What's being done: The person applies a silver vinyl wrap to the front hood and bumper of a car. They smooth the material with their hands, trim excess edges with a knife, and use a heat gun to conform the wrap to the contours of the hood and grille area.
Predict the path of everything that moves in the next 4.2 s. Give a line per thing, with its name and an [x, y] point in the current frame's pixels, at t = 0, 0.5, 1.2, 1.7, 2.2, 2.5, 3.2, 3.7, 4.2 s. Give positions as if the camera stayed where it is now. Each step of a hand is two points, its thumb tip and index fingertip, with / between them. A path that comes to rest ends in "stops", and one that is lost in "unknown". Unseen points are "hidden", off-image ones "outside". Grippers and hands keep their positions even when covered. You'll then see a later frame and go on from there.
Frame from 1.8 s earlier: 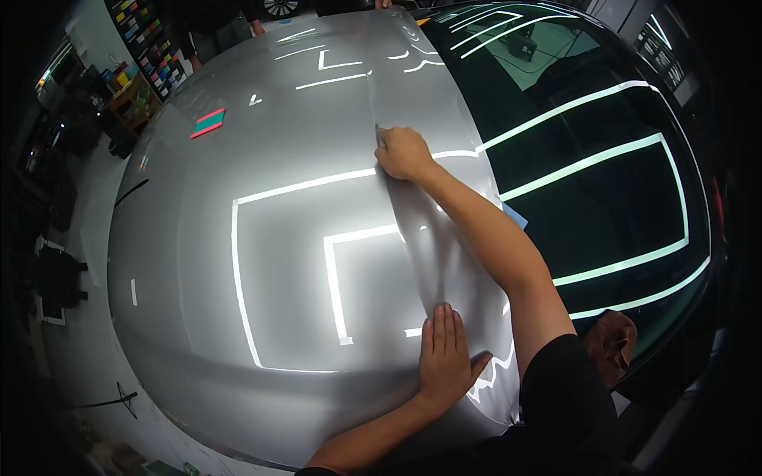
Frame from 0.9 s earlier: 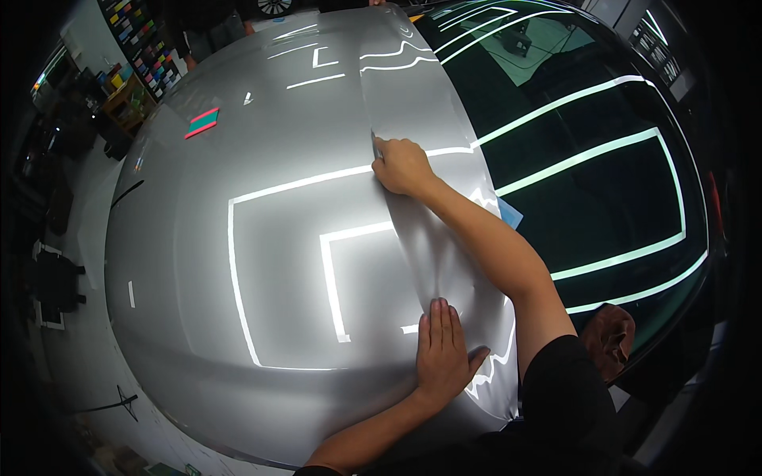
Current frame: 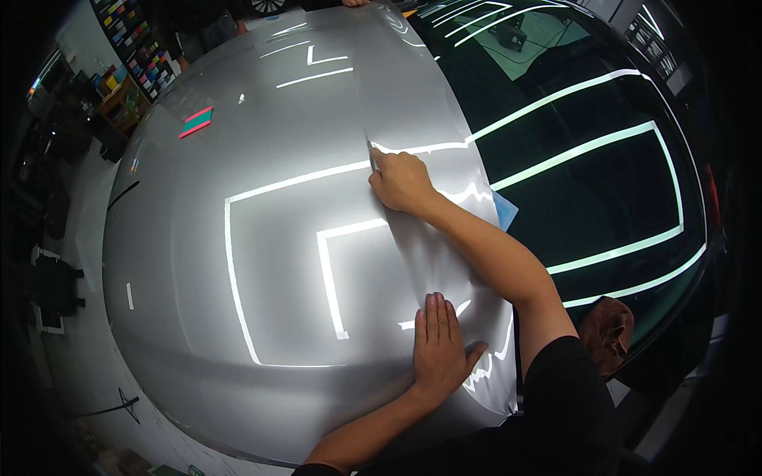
slim metal utility knife: [371, 157] [373, 166] [375, 176] [376, 183] [379, 189] [381, 195] [385, 211] [388, 223] [392, 235]
right hand: [379, 174]/[378, 156] [380, 183]/[378, 160] [384, 195]/[382, 169] [387, 203]/[384, 176] [389, 211]/[386, 183] [391, 220]/[387, 191] [396, 240]/[392, 209] [399, 254]/[396, 219] [402, 267]/[399, 232]

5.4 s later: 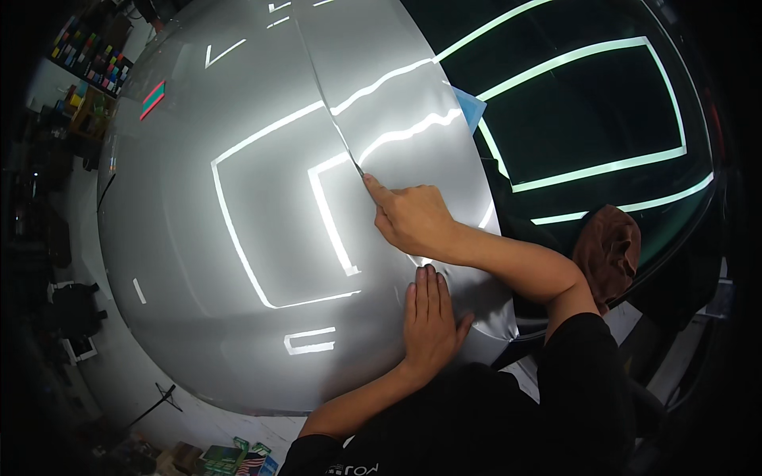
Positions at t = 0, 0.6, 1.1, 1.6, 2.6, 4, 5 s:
slim metal utility knife: [363, 177] [374, 196] [379, 207] [385, 217] [399, 243] [429, 281] [454, 307]
right hand: [387, 213]/[372, 175] [399, 232]/[381, 197] [404, 242]/[386, 206] [409, 253]/[391, 217] [427, 278]/[410, 243] [455, 314]/[436, 284] [481, 330]/[461, 306]

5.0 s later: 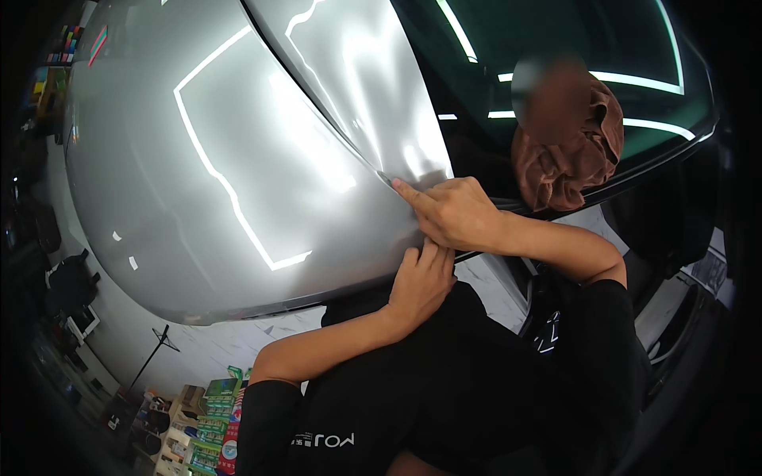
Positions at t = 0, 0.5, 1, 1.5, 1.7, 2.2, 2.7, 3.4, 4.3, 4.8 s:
slim metal utility knife: [389, 181] [401, 190] [409, 197] [419, 202] [423, 204] [430, 208] [437, 211] [446, 214] [509, 210] [473, 218]
long strip of silver vinyl: [363, 71] [363, 71] [363, 71] [363, 71] [363, 71] [363, 71] [363, 71] [363, 71] [401, 87] [385, 58]
left hand: [451, 275]/[445, 243] [454, 278]/[450, 251] [455, 281]/[453, 254] [452, 275]/[451, 246] [452, 277]/[449, 240] [450, 277]/[448, 236] [450, 278]/[448, 235] [449, 278]/[449, 235] [436, 200]/[449, 178] [433, 192]/[433, 179]
right hand: [425, 211]/[397, 178] [435, 219]/[408, 188] [444, 223]/[416, 193] [454, 226]/[422, 197] [457, 229]/[426, 199] [465, 233]/[437, 205] [474, 235]/[445, 208] [480, 225]/[451, 208] [521, 220]/[519, 204] [488, 231]/[491, 222]

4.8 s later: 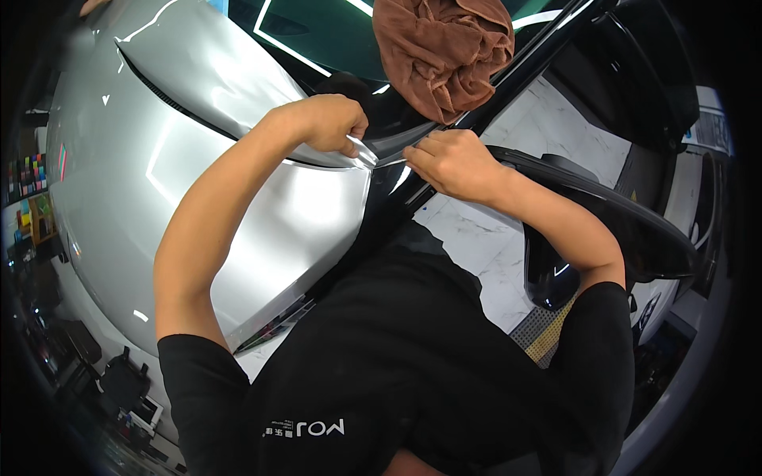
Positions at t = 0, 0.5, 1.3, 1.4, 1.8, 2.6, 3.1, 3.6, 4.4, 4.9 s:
slim metal utility knife: [394, 161] [389, 163] [385, 163] [385, 163] [387, 163] [389, 162] [391, 160] [419, 152] [317, 74] hidden
long strip of silver vinyl: [220, 74] [226, 68] [224, 70] [224, 70] [223, 71] [223, 71] [223, 70] [214, 65] [150, 49] [154, 32]
left hand: [350, 155]/[347, 144] [356, 162]/[353, 152] [360, 162]/[356, 154] [361, 162]/[356, 154] [361, 162]/[356, 155] [367, 162]/[358, 155] [366, 161]/[358, 156] [368, 142]/[357, 135] [264, 100]/[261, 88] [257, 126]/[234, 97]
right hand: [416, 166]/[414, 156] [413, 170]/[414, 163] [409, 171]/[406, 160] [411, 172]/[406, 160] [412, 171]/[411, 163] [415, 171]/[412, 160] [419, 169]/[422, 161] [448, 168]/[441, 149] [297, 113]/[296, 42] [293, 17]/[294, 21]

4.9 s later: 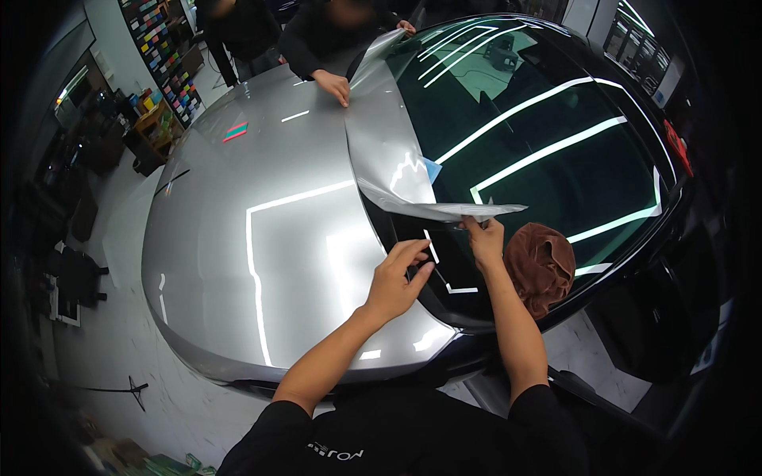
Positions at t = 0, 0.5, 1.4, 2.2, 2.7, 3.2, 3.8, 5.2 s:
long strip of silver vinyl: [387, 149] [413, 164] [419, 156] [422, 148] [441, 131] [444, 120] [447, 103] [482, 109]
left hand: [429, 266]/[429, 243] [369, 320]/[358, 303] [371, 314]/[360, 298] [371, 313]/[360, 297] [371, 314]/[360, 298] [370, 316]/[359, 299] [371, 320]/[361, 303] [434, 94]/[412, 94]
right hand: [467, 216]/[465, 219] [492, 206]/[491, 213] [503, 202]/[498, 210] [511, 200]/[504, 207] [533, 194]/[526, 202] [526, 179]/[513, 190] [545, 139]/[533, 146] [606, 160]/[604, 147]

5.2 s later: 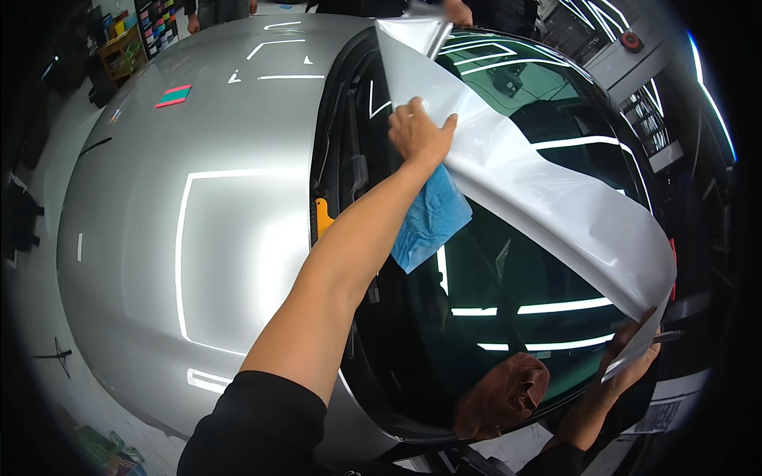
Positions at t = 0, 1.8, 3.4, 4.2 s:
slim metal utility knife: [667, 337] hidden outside hidden
long strip of silver vinyl: [524, 184] [653, 390] outside outside
left hand: [450, 118]/[417, 106] [696, 308]/[670, 253] outside [172, 456]/[176, 451]

